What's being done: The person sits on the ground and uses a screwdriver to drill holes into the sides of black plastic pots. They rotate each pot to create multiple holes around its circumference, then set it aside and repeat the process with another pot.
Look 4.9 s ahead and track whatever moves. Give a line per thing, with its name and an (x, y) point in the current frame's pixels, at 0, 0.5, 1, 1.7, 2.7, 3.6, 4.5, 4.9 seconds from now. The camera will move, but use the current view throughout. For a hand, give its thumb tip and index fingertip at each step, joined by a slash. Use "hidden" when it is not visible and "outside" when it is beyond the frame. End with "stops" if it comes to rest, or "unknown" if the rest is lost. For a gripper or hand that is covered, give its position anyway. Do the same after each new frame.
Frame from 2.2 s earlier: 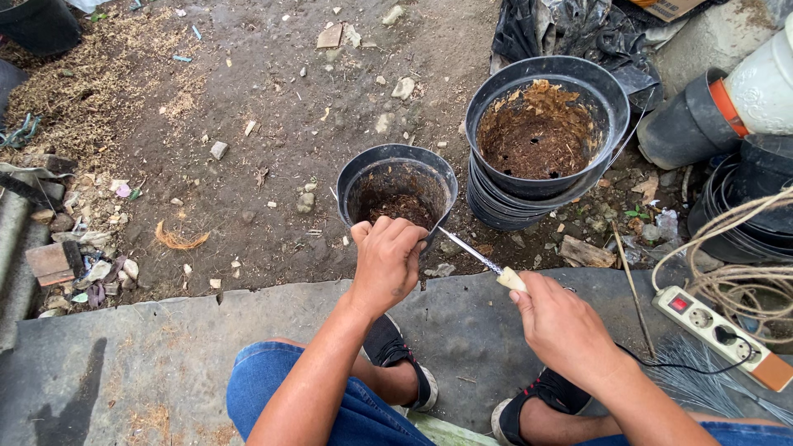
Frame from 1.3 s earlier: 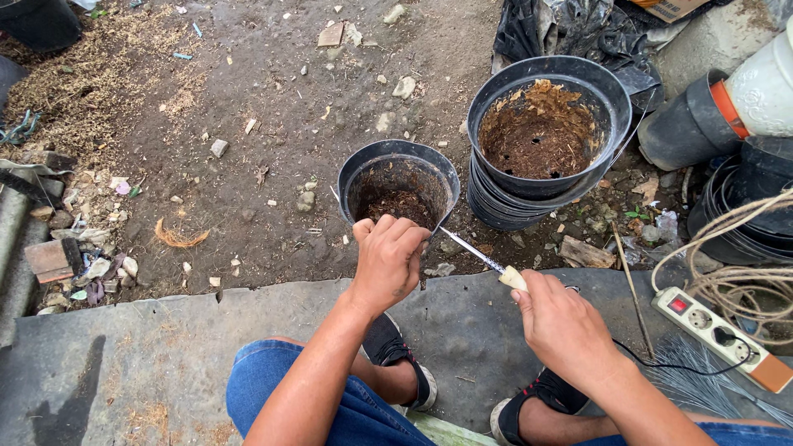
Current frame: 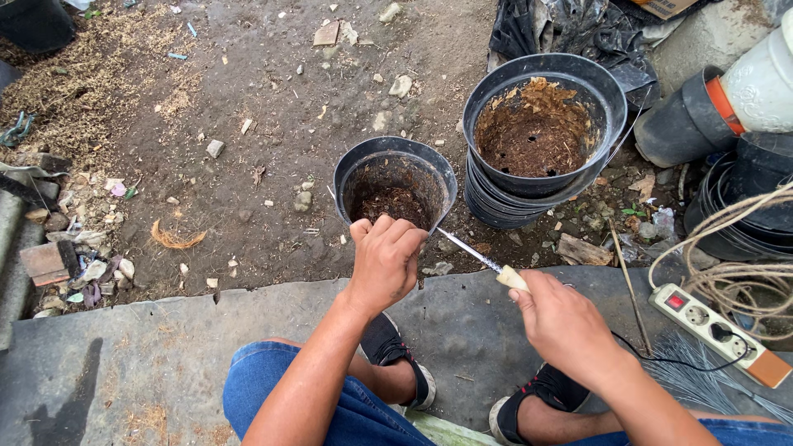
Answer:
black plastic pot with dark soil residue: (395, 192) (392, 187) (395, 187) (394, 183) (395, 176) (397, 181) (398, 188) (399, 190)
right hand: (515, 292)/(521, 282) (510, 295)/(518, 283) (512, 294)/(517, 280) (510, 295)/(515, 287) (508, 295)/(502, 302) (509, 292)/(505, 303) (513, 285)/(516, 271) (510, 289)/(510, 279)

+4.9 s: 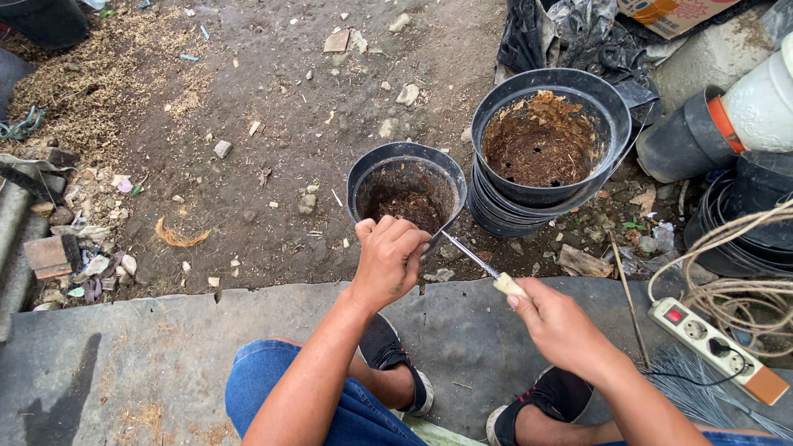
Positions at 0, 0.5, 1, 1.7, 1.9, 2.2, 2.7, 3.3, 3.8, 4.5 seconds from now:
black plastic pot with dark soil residue: (406, 196) (406, 214) (404, 217) (387, 203) (379, 213) (395, 211) stops
screwdriver-like soldering iron with cream handle: (501, 280) (520, 270) (591, 259) (632, 265) (619, 269) (615, 256) (595, 242) (597, 178) (592, 174) (590, 171)
left hand: (423, 244)/(427, 242) (396, 222)/(392, 214) (399, 220)/(393, 213) (386, 229)/(387, 228) (381, 239)/(383, 239) (414, 202)/(403, 192) (513, 198)/(520, 178) (492, 202)/(505, 179) stops
right hand: (511, 297)/(512, 287) (532, 290)/(526, 284) (596, 285)/(579, 274) (617, 284)/(605, 284) (606, 285)/(595, 288) (600, 265)/(590, 271) (591, 238)/(595, 244) (592, 192)/(600, 190) (581, 194)/(591, 192) (583, 196)/(593, 191)

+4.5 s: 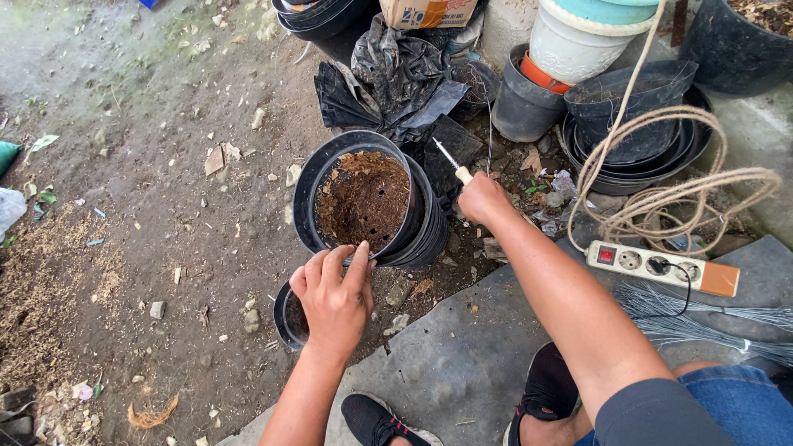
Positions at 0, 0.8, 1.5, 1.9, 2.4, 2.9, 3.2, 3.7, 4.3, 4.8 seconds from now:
black plastic pot with orange-brown residue: (357, 198) (357, 201) (313, 194) (277, 227) (278, 276) (290, 366) (373, 395) (361, 367) (284, 341) (278, 334)
screwdriver-like soldering iron with cream handle: (461, 171) (462, 171) (464, 171) (468, 180) (505, 190) (492, 229) (434, 286) (437, 281) (427, 332) (423, 335)
left hand: (369, 263)/(364, 242) (376, 264)/(370, 252) (329, 273)/(322, 268) (296, 305)/(287, 300) (293, 337)/(282, 331) (293, 379)/(285, 375) (365, 384)/(356, 377) (386, 362)/(380, 349) (328, 340)/(321, 332) (333, 341)/(327, 335)
right hand: (466, 196)/(476, 184) (471, 196)/(477, 186) (471, 196)/(478, 184) (475, 199)/(483, 196) (515, 208)/(521, 212) (504, 255)/(498, 258) (442, 330)/(437, 305) (440, 312)/(436, 303) (441, 349)/(443, 333) (438, 352)/(442, 338)

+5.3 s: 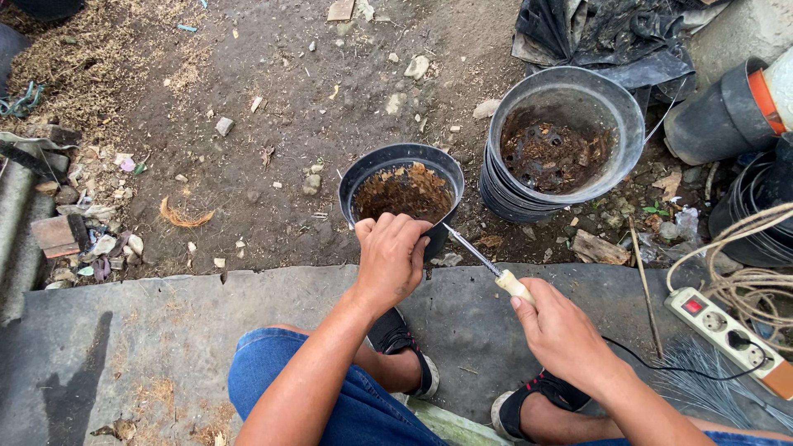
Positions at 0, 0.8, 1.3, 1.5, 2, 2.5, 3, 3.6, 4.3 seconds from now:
black plastic pot with orange-brown residue: (401, 199) (398, 181) (397, 179) (397, 178) (398, 178) (400, 179) (400, 180) (403, 178) (405, 171)
right hand: (515, 300)/(519, 288) (519, 303)/(525, 286) (522, 299)/(531, 282) (522, 298)/(529, 284) (514, 297)/(519, 287) (517, 297)/(521, 288) (515, 299)/(517, 298) (518, 302)/(516, 303) (525, 292)/(528, 273)

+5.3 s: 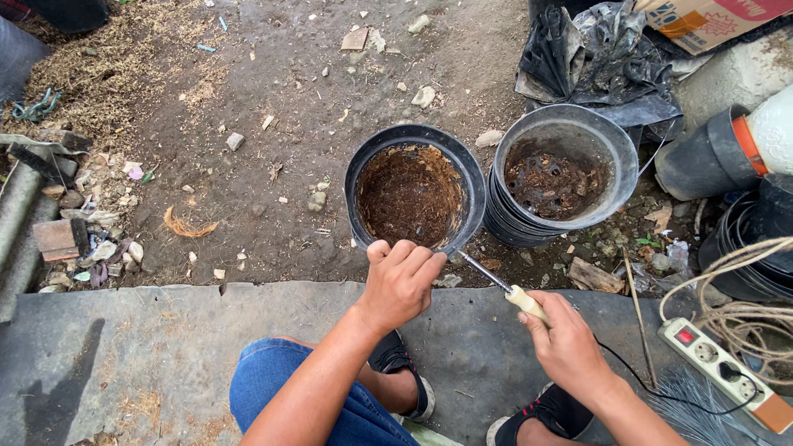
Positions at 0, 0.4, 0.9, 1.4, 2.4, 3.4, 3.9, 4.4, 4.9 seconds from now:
black plastic pot with orange-brown residue: (413, 193) (421, 196) (431, 241) (470, 287) (450, 262) (458, 277) (418, 197) (407, 191) (416, 227)
screwdriver-like soldering iron with cream handle: (514, 294) (511, 304) (530, 277) (566, 256) (541, 260) (546, 270) (516, 297) (525, 294) (504, 303)
left hand: (433, 268)/(442, 258) (429, 267)/(441, 257) (420, 258)/(418, 247) (429, 313)/(428, 304) (451, 288)/(450, 279) (436, 283)/(437, 274) (426, 269)/(436, 259) (420, 254)/(427, 247) (427, 251)/(427, 245)
right hand: (523, 316)/(526, 298) (526, 322)/(516, 330) (544, 299)/(527, 296) (554, 273)/(552, 279) (526, 283)/(530, 277) (532, 295)/(537, 286) (522, 320)/(524, 305) (531, 317)/(531, 304) (515, 326)/(516, 312)

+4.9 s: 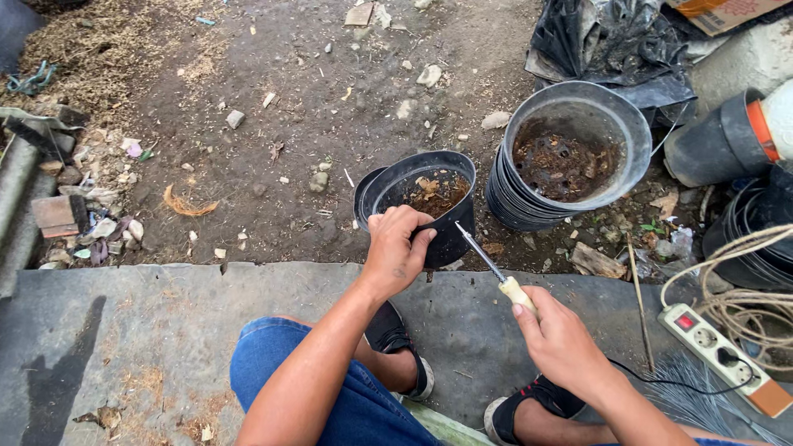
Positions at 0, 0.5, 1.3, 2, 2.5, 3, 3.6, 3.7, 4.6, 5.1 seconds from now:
black plastic pot with orange-brown residue: (421, 207) (422, 206) (420, 203) (419, 195) (413, 184) (411, 183) stops
screwdriver-like soldering iron with cream handle: (507, 285) (507, 284) (510, 282) (509, 280) (510, 279) (515, 278) (513, 280) (511, 280) (510, 282) (519, 273)
left hand: (432, 232)/(431, 225) (436, 236)/(436, 227) (435, 234)/(434, 227) (435, 233)/(437, 228) (433, 238)/(441, 229) (428, 241)/(441, 231) (428, 244)/(442, 232) stops
right hand: (518, 307)/(519, 294) (516, 306)/(519, 294) (519, 304)/(522, 292) (518, 304)/(520, 292) (520, 300)/(523, 288) (524, 301)/(532, 286) (523, 302)/(528, 289) (520, 302)/(525, 289) (520, 304)/(521, 300) (529, 298)/(535, 280)

